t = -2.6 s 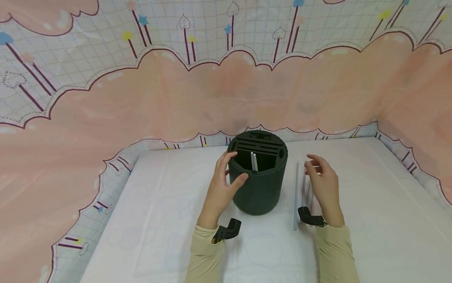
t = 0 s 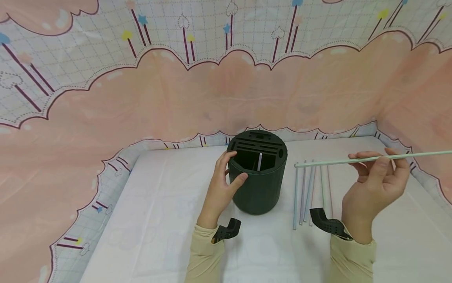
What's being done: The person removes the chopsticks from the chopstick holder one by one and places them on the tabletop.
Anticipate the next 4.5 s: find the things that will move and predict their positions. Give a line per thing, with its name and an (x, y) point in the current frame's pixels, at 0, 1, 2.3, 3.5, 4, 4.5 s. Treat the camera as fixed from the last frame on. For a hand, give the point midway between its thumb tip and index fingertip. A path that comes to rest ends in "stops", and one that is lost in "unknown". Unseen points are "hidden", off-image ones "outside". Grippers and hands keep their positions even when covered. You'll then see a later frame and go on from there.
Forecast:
pale green chopstick: (375, 159) (355, 162) hidden (341, 196) stops
lavender chopstick: (260, 163) (260, 163) (260, 163) (272, 158) (359, 155) (353, 169)
right hand: (378, 152) (352, 174) (319, 148) (262, 163) (357, 150) (362, 154)

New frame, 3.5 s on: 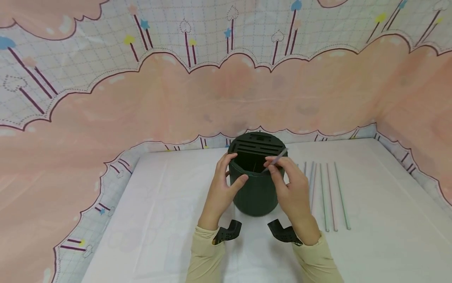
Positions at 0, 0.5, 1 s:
lavender chopstick: (275, 160) (359, 157) (352, 170)
right hand: (263, 164) (357, 151) (361, 154)

